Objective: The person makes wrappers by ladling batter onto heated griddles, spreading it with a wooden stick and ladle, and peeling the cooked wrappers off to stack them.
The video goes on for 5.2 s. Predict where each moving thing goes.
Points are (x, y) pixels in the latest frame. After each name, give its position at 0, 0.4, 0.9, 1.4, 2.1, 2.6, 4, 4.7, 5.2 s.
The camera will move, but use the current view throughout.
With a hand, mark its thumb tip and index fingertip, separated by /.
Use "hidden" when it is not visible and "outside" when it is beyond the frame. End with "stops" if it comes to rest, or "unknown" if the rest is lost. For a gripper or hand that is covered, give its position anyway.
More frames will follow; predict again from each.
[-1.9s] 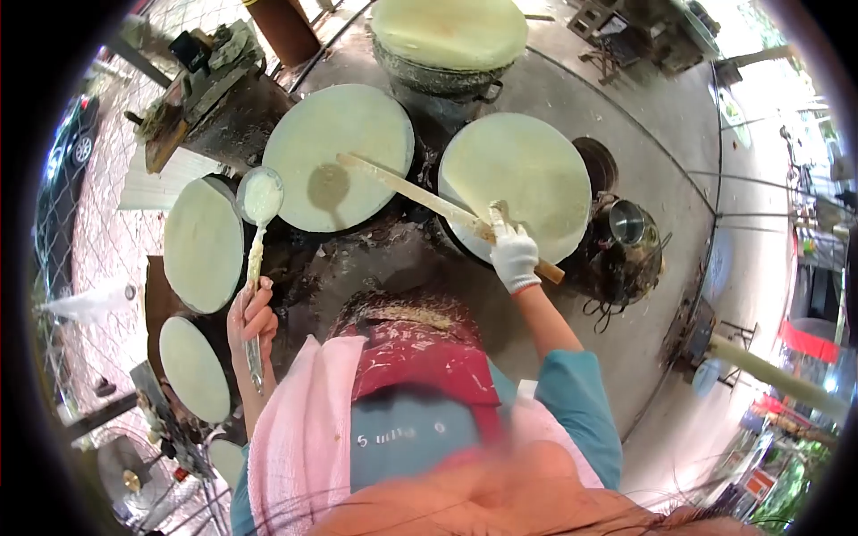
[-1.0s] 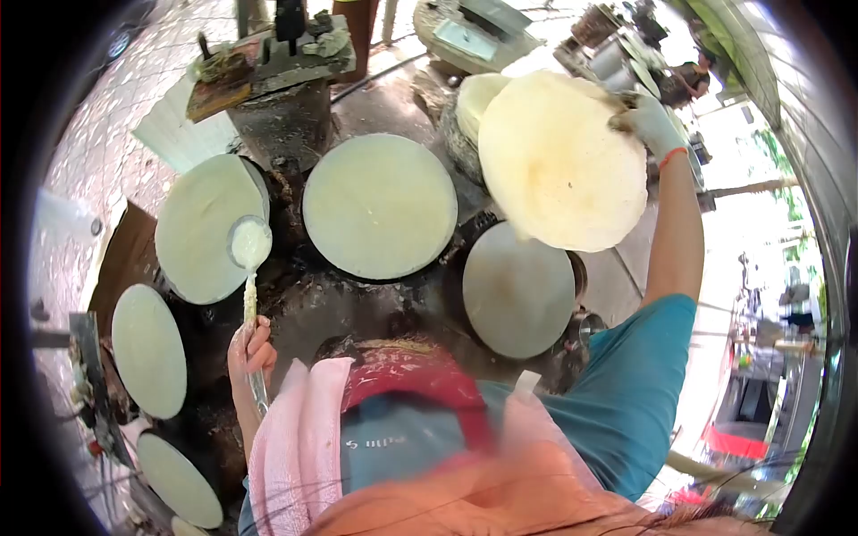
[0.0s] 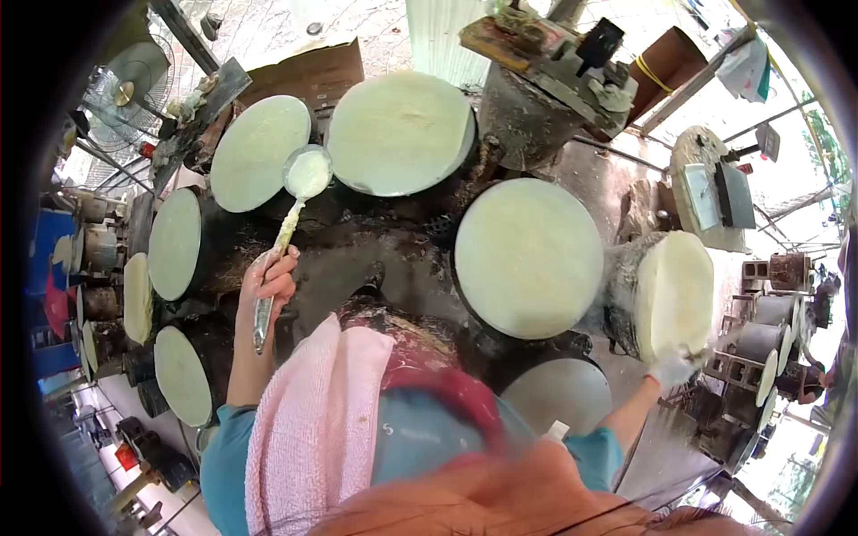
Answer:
metal ladle: (286, 233) (246, 162) (222, 145) (263, 154) (254, 316) (216, 478) outside (189, 497) (440, 521)
long flat wooden stick: (711, 344) (450, 74) (423, 25) (760, 240) (649, 254) (365, 315) (280, 509) (317, 444) (502, 509)
thin round wrapper: (399, 133) (399, 133) (367, 98) (667, 261) (683, 305) hidden hidden (673, 317) (673, 317)
left hand: (273, 248)/(291, 250) (234, 178)/(245, 186) (211, 161)/(220, 165) (250, 165)/(262, 169) (243, 338)/(258, 337) (222, 484)/(225, 480) outside (197, 504)/(206, 508) (428, 521)/(423, 525)
right hand: (700, 341)/(712, 345) (451, 128)/(469, 118) (401, 80)/(417, 67) (733, 249)/(745, 234) (660, 302)/(666, 293) (386, 362)/(392, 344) (320, 521)/(312, 508) (342, 485)/(346, 472) (462, 526)/(475, 522)

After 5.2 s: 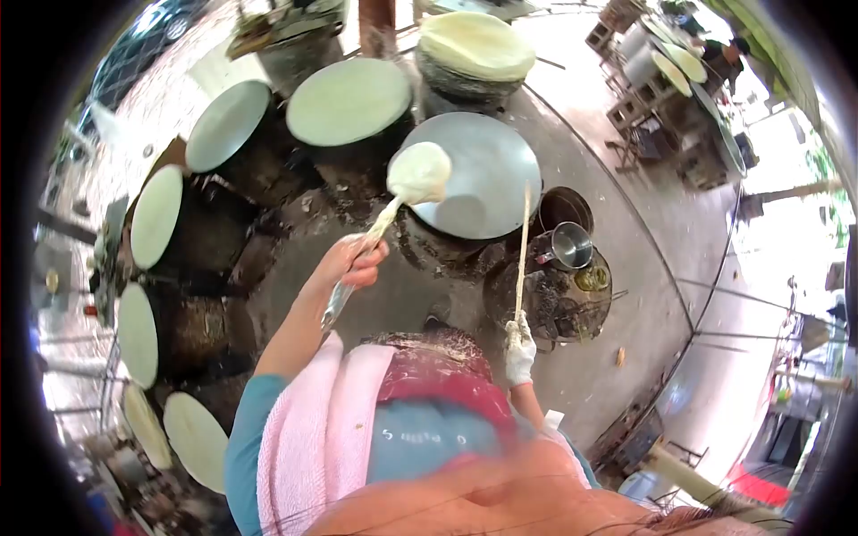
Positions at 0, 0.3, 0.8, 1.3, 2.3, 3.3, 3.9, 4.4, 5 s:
metal ladle: (383, 221) (500, 162) (458, 123) (396, 102) (360, 147) (402, 137) (388, 172) (297, 150) (335, 173)
long flat wooden stick: (521, 268) (545, 203) (501, 177) (524, 185) (484, 159) (495, 162) (481, 184) (440, 203) (455, 213)
left hand: (373, 232)/(382, 254) (497, 170)/(500, 181) (449, 147)/(444, 141) (386, 123)/(382, 128) (367, 171)/(360, 179) (390, 155)/(381, 152) (365, 189)/(360, 187) (287, 178)/(287, 182) (329, 210)/(327, 211)
right hand: (511, 325)/(521, 313) (533, 261)/(544, 254) (482, 216)/(487, 217) (512, 224)/(517, 221) (515, 200)/(512, 196) (526, 190)/(522, 185) (461, 224)/(452, 227) (427, 213)/(418, 224) (452, 242)/(452, 254)

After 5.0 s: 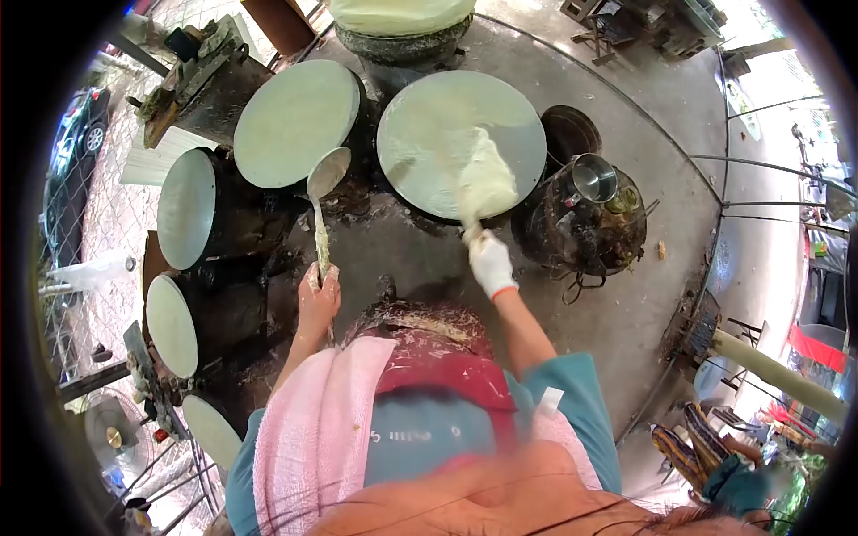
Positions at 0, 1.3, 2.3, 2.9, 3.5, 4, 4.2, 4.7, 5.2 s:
metal ladle: (320, 230) (373, 212) (465, 174) (243, 187) (155, 196) (140, 240) (131, 259) (147, 286) (155, 301)
long flat wooden stick: (465, 201) (535, 195) (476, 221) (498, 182) (178, 177) (177, 195) (181, 185) (172, 193) (171, 211)
left hand: (335, 273)/(334, 273) (384, 260)/(382, 252) (475, 174)/(476, 179) (236, 202)/(248, 203) (157, 196)/(163, 201) (148, 247)/(148, 250) (139, 269)/(140, 269) (156, 294)/(160, 295) (163, 303)/(167, 306)
right hand: (474, 235)/(478, 244) (540, 235)/(533, 228) (479, 230)/(471, 238) (504, 237)/(504, 228) (195, 203)/(201, 185) (187, 209)/(193, 205) (190, 194)/(196, 186) (180, 195)/(189, 194) (186, 196)/(193, 196)

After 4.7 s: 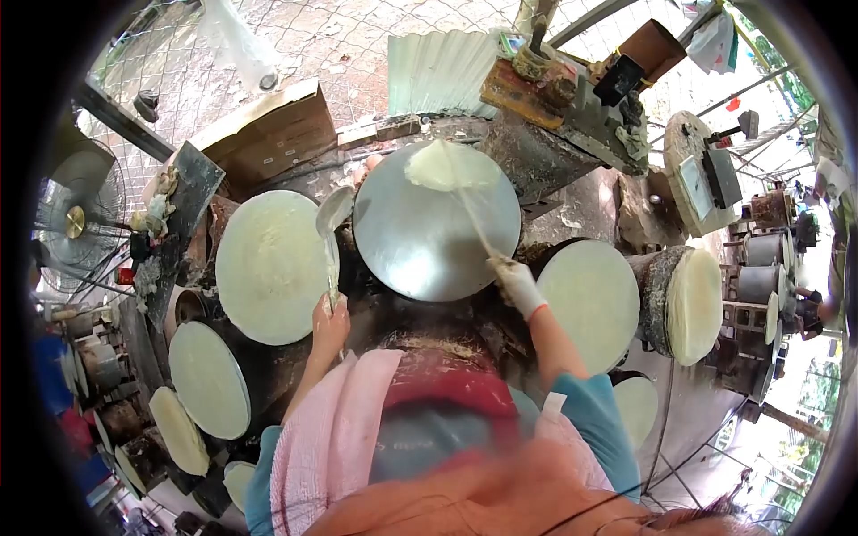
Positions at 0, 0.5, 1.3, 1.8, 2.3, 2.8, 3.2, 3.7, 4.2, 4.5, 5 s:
metal ladle: (331, 260) (318, 282) (320, 302) (337, 252) (382, 317) (293, 309) (296, 326) (336, 344) (351, 334) (349, 348) (377, 319)
long flat wooden stick: (476, 225) (443, 222) (450, 230) (480, 210) (475, 275) (384, 267) (389, 274) (475, 277) (487, 214) (482, 159) (512, 275)
left hand: (343, 297)/(345, 302) (335, 308)/(336, 315) (339, 329)/(337, 336) (346, 284)/(338, 289) (374, 353)/(370, 355) (302, 340)/(303, 337) (308, 356)/(311, 356) (356, 364)/(359, 370) (373, 359)/(376, 364) (373, 371)/(375, 377) (395, 345)/(400, 351)
right hand: (493, 262)/(489, 261) (489, 262)/(484, 259) (510, 240)/(504, 240) (520, 221)/(511, 216) (524, 295)/(515, 282) (386, 293)/(388, 291) (414, 318)/(421, 323) (488, 312)/(494, 313) (510, 266)/(519, 252) (503, 196)/(512, 184) (519, 300)/(515, 293)

